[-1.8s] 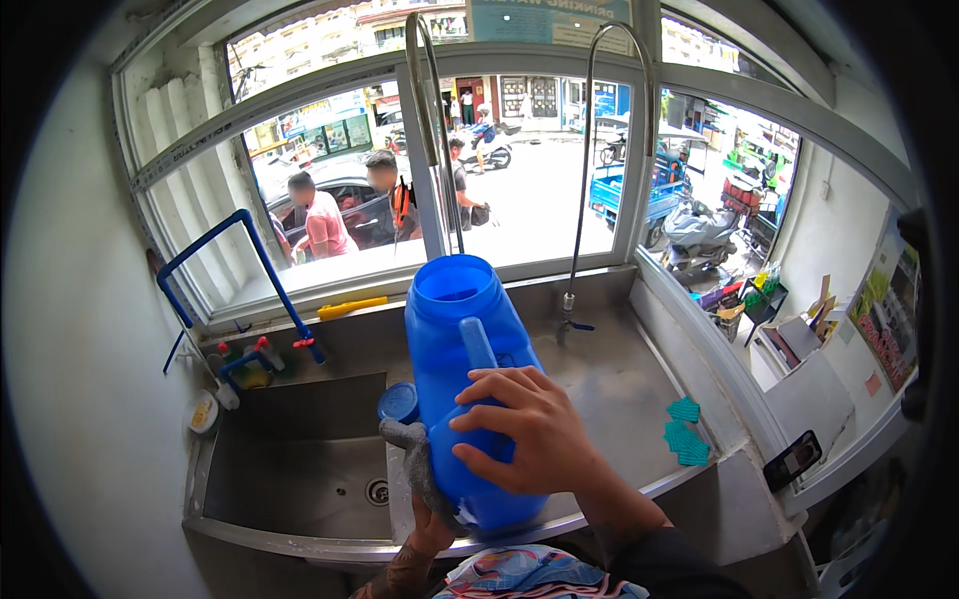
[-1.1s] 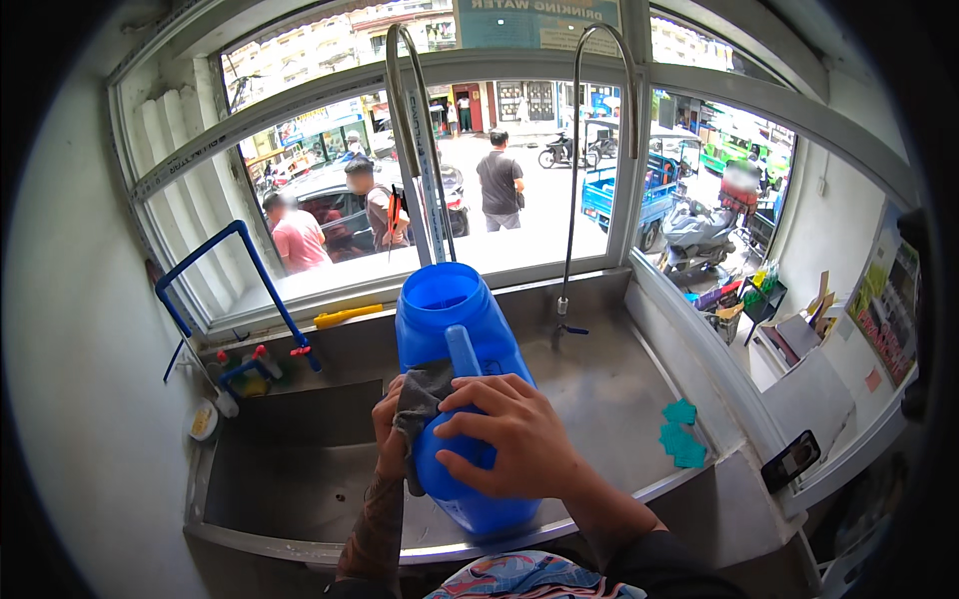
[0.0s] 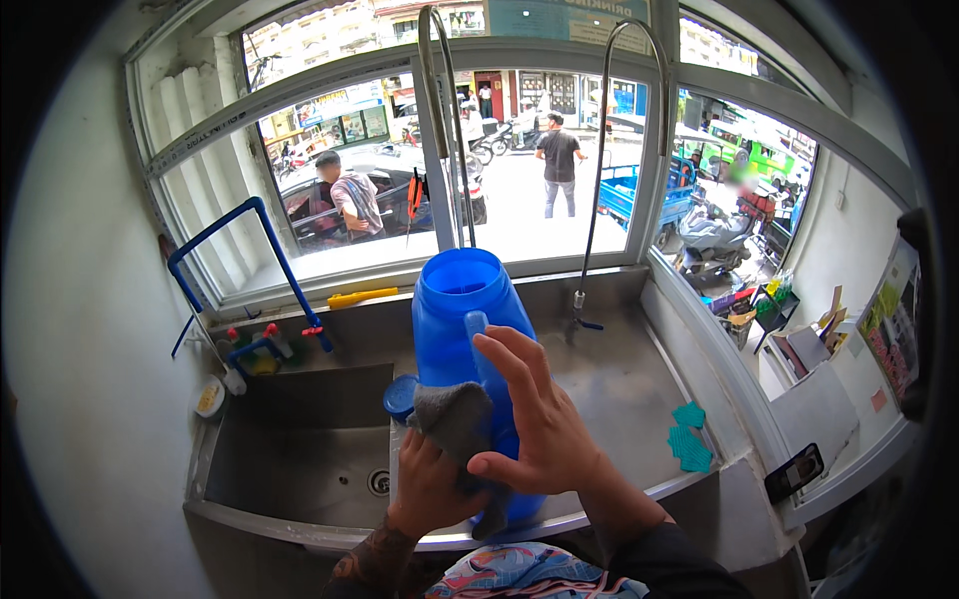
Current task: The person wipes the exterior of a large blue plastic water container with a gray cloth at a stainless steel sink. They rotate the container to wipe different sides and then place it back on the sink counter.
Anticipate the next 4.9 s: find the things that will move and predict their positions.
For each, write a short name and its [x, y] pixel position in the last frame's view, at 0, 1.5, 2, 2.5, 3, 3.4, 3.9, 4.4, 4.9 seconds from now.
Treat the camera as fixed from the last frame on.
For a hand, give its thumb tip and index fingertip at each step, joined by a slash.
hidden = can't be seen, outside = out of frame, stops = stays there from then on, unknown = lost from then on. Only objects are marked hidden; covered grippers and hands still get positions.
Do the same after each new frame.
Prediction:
gray cloth: [454, 424] [439, 446] [427, 434] [419, 430] [416, 430] [412, 426] [412, 421] [413, 425] [411, 417]
left hand: [491, 483]/[476, 429] [440, 397]/[457, 376] [422, 417]/[421, 397] [413, 418]/[407, 399] [411, 420]/[408, 401] [405, 420]/[400, 399] stops
right hand: [458, 468]/[478, 344] [448, 447]/[461, 368] [447, 444]/[459, 382] stops

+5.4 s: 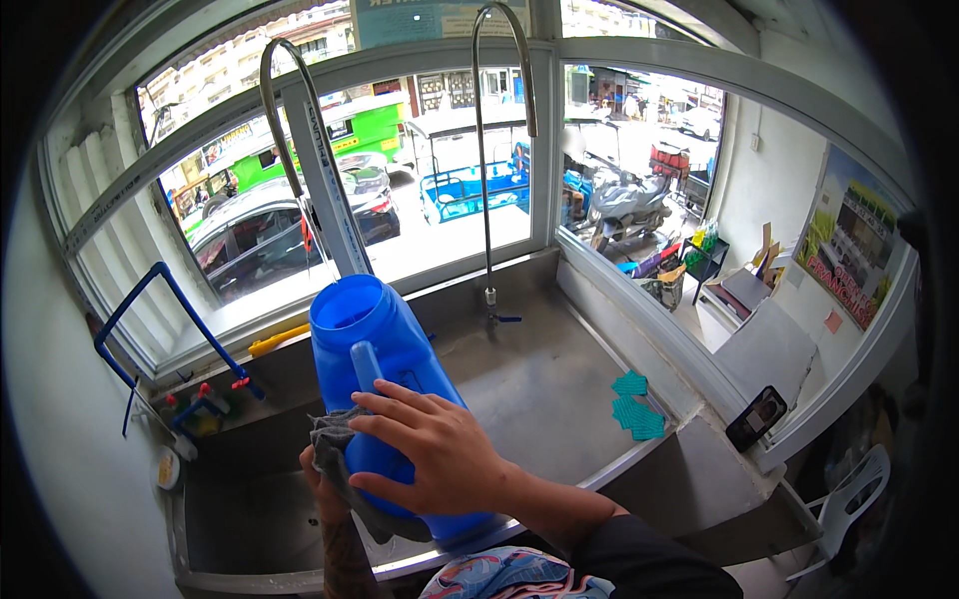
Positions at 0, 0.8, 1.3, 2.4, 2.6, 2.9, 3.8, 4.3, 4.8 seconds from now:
right hand: [355, 481]/[355, 424] [357, 477]/[358, 425] [362, 477]/[364, 424] [467, 283]/[460, 249] [456, 286]/[457, 254] [423, 306]/[415, 276] [388, 509]/[361, 450] [390, 508]/[359, 450] [675, 178]/[606, 231]

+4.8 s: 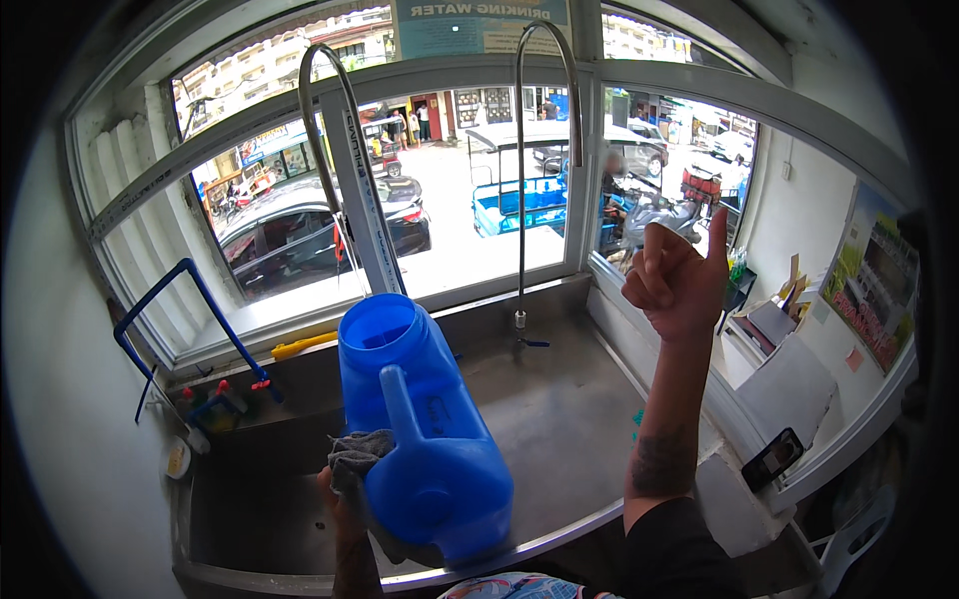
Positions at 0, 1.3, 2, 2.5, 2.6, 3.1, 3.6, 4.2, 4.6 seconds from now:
gray cloth: [355, 461] [348, 464] hidden hidden hidden [386, 465] [525, 506] [486, 581] [331, 579]
left hand: [349, 477]/[355, 459] [340, 469]/[343, 447] [352, 294]/[353, 281] [402, 407]/[399, 391] [401, 453]/[402, 437] [399, 470]/[374, 417] [487, 564]/[481, 513] outside/[486, 528] outside/[309, 541]
right hand: [716, 218]/[646, 272] [416, 500]/[404, 430] [420, 504]/[397, 429] [426, 502]/[406, 429] [429, 501]/[408, 427] [446, 492]/[428, 407] [537, 529]/[564, 474] outside outside/[337, 569]

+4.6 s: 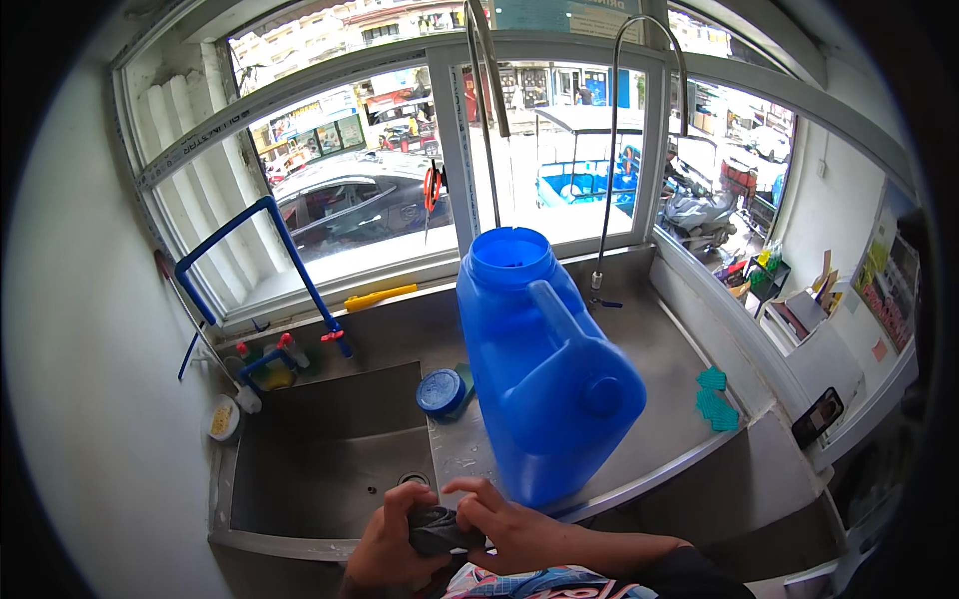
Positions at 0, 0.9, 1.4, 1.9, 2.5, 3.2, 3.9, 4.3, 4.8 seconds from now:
gray cloth: [441, 532] [379, 483] [391, 476] hidden hidden [393, 471] [395, 482] [405, 483] [404, 482]
left hand: [451, 556]/[422, 489] [370, 513]/[374, 475] [380, 505]/[393, 477] [398, 475]/[397, 465] [389, 465]/[385, 467] [397, 483]/[390, 466] [378, 481]/[375, 472] stops
right hand: [471, 556]/[451, 518] [368, 502]/[370, 494] [378, 509]/[387, 500] [388, 499]/[403, 487] [394, 475]/[397, 472] [400, 485]/[396, 454] [418, 485]/[423, 477] stops

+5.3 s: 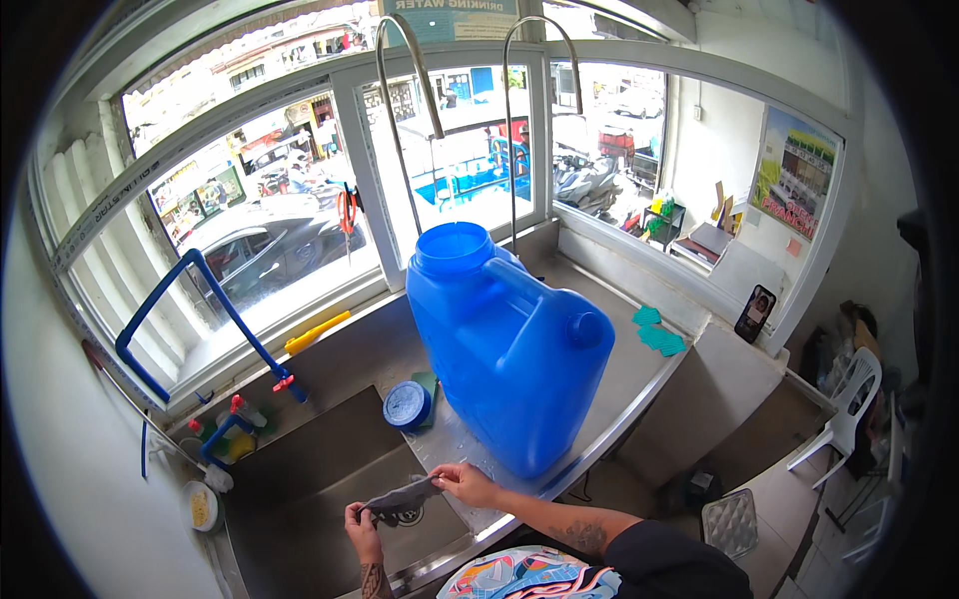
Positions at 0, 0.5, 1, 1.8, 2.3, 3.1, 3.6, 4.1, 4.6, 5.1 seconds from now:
gray cloth: [400, 500] [424, 498] [419, 487] [424, 471] [463, 395] [460, 472] [645, 394] [542, 347] [569, 362] [572, 398]
large blue plastic water container: [505, 347] [505, 347] [505, 347] [505, 347] [505, 347] [505, 347] [505, 347] [490, 339] stops
left hand: [367, 508]/[364, 505] [368, 480]/[369, 478] [371, 482]/[383, 477] [356, 473]/[371, 453] [470, 446]/[459, 404] [466, 481]/[440, 461] [643, 489]/[656, 419] [515, 282]/[522, 311] stops
right hand: [431, 485]/[424, 481] [487, 510]/[472, 512] [609, 415]/[592, 416] [589, 418]/[582, 407] [592, 413]/[586, 401] [599, 439]/[576, 443] [624, 417]/[583, 391] [543, 392]/[541, 329] [553, 407]/[572, 337] [555, 412]/[550, 372]

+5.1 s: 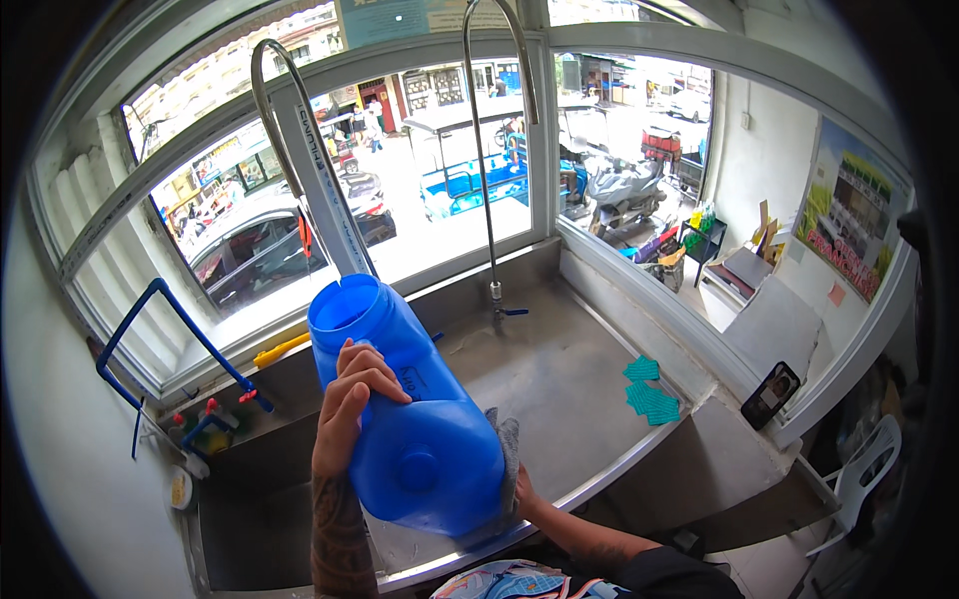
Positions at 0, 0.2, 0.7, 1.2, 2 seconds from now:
gray cloth: [505, 472] [519, 490] [407, 297] hidden hidden
left hand: [369, 383]/[405, 401] [381, 391]/[406, 404] [408, 429]/[410, 409] [400, 442]/[409, 419] [403, 435]/[413, 422]
right hand: [480, 484]/[488, 437] [479, 457]/[478, 420] [375, 287]/[361, 287] [400, 368]/[386, 363] [414, 386]/[408, 388]

